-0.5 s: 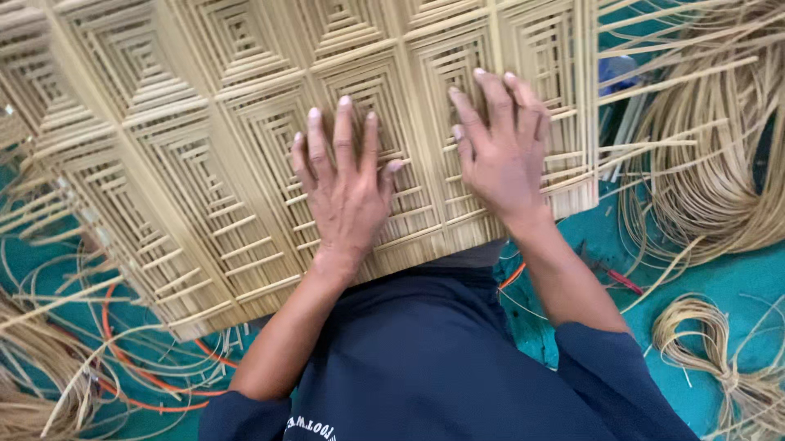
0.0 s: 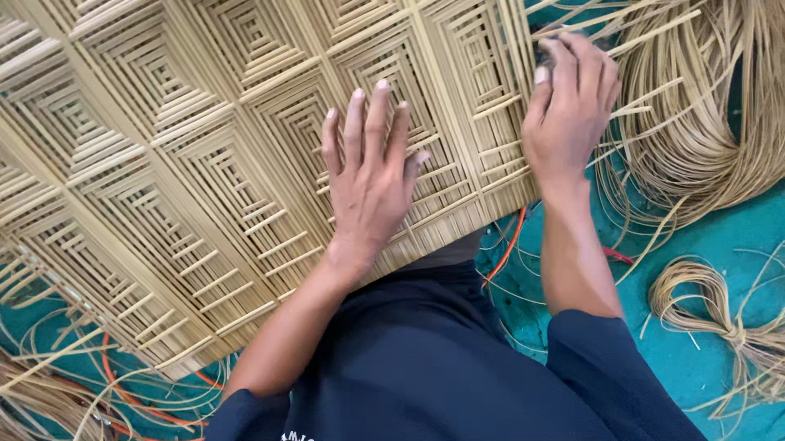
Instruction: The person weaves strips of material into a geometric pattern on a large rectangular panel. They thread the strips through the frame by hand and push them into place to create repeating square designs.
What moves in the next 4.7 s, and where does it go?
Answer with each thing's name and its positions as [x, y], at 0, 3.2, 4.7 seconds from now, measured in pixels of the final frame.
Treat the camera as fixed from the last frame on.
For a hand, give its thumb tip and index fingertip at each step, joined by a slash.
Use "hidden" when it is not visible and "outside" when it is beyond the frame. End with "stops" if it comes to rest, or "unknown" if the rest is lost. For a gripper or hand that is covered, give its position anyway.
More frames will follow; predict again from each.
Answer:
flat tan weaving strip: [319, 194] [340, 184] [287, 202]
left hand: [432, 149]/[402, 106] outside [331, 185]/[313, 160]
right hand: [547, 75]/[547, 45] [515, 34]/[536, 32] [446, 129]/[452, 93]

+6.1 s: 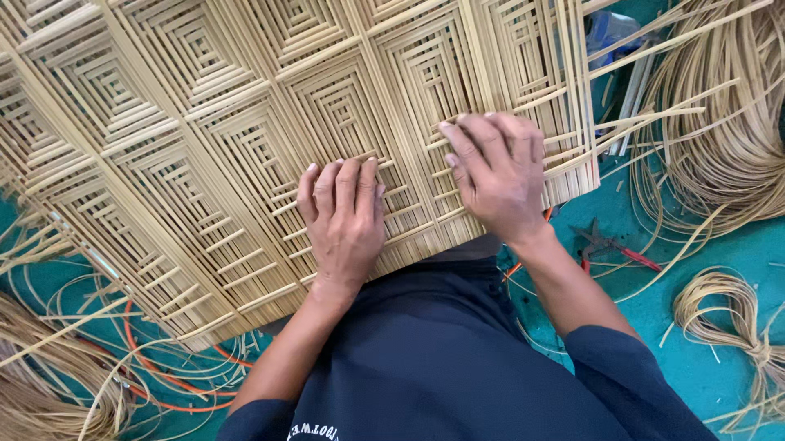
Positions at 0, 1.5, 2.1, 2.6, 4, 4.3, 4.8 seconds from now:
flat tan weaving strip: [329, 183] [317, 198] [304, 210] [295, 206] [317, 191] [320, 179] [328, 155]
left hand: [383, 184]/[373, 159] [258, 255]/[220, 227] [184, 281]/[133, 263] [158, 277]/[105, 259] [315, 230]/[292, 197] [323, 221]/[293, 185] [403, 178]/[383, 139]
right hand: [445, 155]/[440, 124] [324, 200]/[307, 182] [232, 237]/[209, 215] [185, 245]/[158, 236] [367, 205]/[355, 177] [366, 200]/[353, 169] [475, 156]/[478, 117]

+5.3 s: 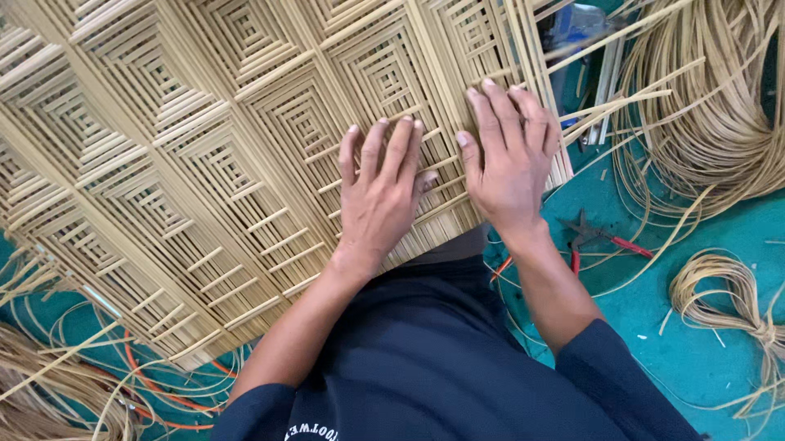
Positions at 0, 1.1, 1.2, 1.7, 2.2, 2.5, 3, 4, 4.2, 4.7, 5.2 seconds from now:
flat tan weaving strip: [292, 173] [276, 173] [275, 175] [277, 173] [276, 200] [292, 188] [301, 182] [275, 182] [273, 182] [283, 177] [283, 177]
flat tan weaving strip: [305, 200] [305, 200] [305, 200] [305, 200] [305, 200] [305, 200] [305, 200] [305, 200] [305, 200] [285, 199] [273, 218]
left hand: [438, 169]/[417, 127] [399, 200]/[383, 166] [381, 219]/[363, 187] [373, 204]/[347, 168] [92, 329]/[89, 316] [97, 332]/[100, 335] [52, 319]/[50, 324] [161, 247]/[160, 240] [169, 264]/[158, 256] [169, 265]/[165, 264] [121, 330]/[108, 324]
right hand: [461, 130]/[472, 91] [496, 117]/[488, 95] [441, 163]/[429, 145] [413, 140]/[407, 126] [398, 128]/[391, 123] [393, 127]/[382, 123] [391, 125]/[387, 119] [281, 180]/[278, 181] [282, 205]/[278, 200] [278, 204]/[277, 199] [176, 280]/[159, 280]

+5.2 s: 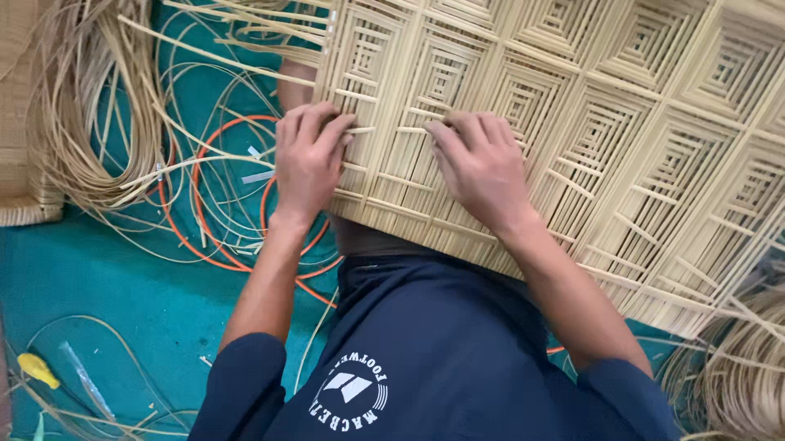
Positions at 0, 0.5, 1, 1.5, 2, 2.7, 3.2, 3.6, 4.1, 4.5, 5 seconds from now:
flat tan weaving strip: [536, 172] [534, 169] [544, 168] [544, 164] [548, 163] [556, 157] [549, 157] stops
flat tan weaving strip: [515, 219] [515, 219] [515, 219] [515, 219] [515, 219] [515, 219] [515, 219] [517, 208] [536, 176] [533, 181] [532, 184]
left hand: [352, 133]/[352, 119] [354, 100]/[356, 93] [528, 170]/[532, 168] [673, 218]/[665, 214] [695, 190]/[689, 198] [616, 186]/[627, 174] [598, 178]/[602, 173] [495, 197]/[497, 190] [419, 149]/[423, 138] [296, 143]/[292, 144] [303, 85]/[301, 86]
right hand: [434, 142]/[433, 130] [428, 120]/[427, 106] [640, 229]/[650, 213] [734, 264]/[742, 262] [776, 248]/[769, 226] [758, 226]/[775, 215] [663, 193]/[672, 188] [560, 210]/[560, 206] [551, 183]/[553, 178] [425, 157]/[429, 159] [429, 124]/[433, 123]

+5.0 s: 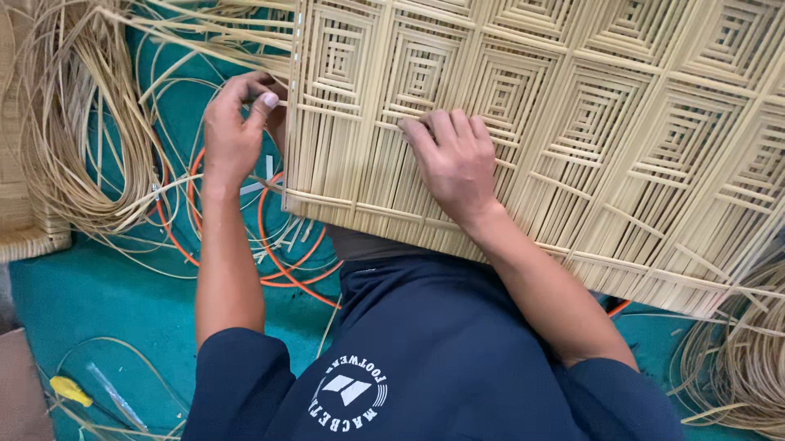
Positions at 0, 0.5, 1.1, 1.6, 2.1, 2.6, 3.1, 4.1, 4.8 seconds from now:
flat tan weaving strip: [525, 172] [525, 167] [539, 169] [548, 168] [529, 164] [529, 164] [529, 164] [529, 164] hidden
flat tan weaving strip: [493, 236] [493, 236] [493, 236] [493, 236] [497, 231] [509, 197] [514, 195] [528, 175] [524, 170]
left hand: [270, 94]/[269, 95] [479, 142]/[490, 132] [708, 225]/[695, 205] [717, 196]/[712, 194] [594, 251]/[587, 245] [609, 208]/[603, 201] [332, 156]/[328, 149] [267, 123]/[266, 124] [446, 143]/[441, 139]
right hand: [401, 125]/[407, 123] [613, 205]/[623, 191] [781, 240]/[780, 233] outside [732, 276]/[738, 275] [737, 226]/[743, 227] [601, 212]/[599, 205] [566, 172]/[557, 172] [518, 153]/[519, 151]

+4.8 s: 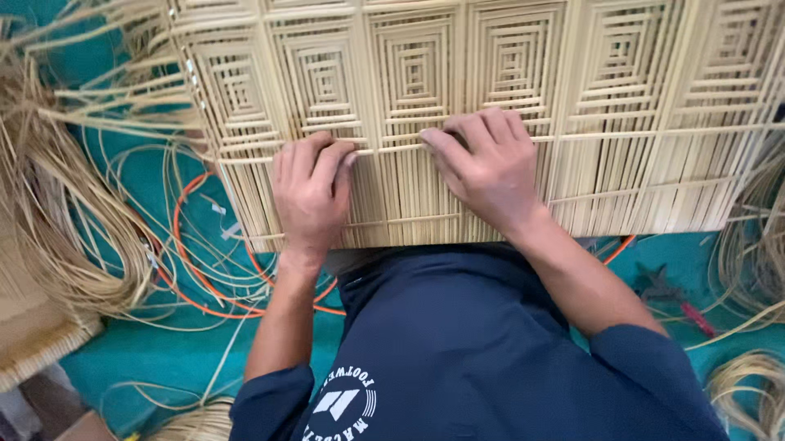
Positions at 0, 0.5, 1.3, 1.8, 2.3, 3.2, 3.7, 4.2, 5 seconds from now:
flat tan weaving strip: [464, 142] [466, 144] [449, 128] [469, 135] stops
thin tan weaving strip: [466, 214] [466, 214] [466, 214] [466, 214] [466, 214] [469, 213] [477, 171] [471, 175] [469, 146]
left hand: [355, 151]/[350, 148] [372, 142]/[367, 133] [376, 138]/[369, 121] [548, 137]/[567, 127] [554, 126]/[568, 127] [538, 215]/[538, 203] [522, 160]/[525, 156] [245, 231]/[235, 218] [208, 178]/[206, 180]
right hand: [430, 138]/[430, 136] [433, 142]/[436, 129] [460, 133]/[456, 115] [749, 150]/[781, 123] [758, 105]/[762, 100] [686, 186]/[705, 177] [720, 136]/[713, 131] [459, 183]/[458, 183] [470, 151]/[457, 152]

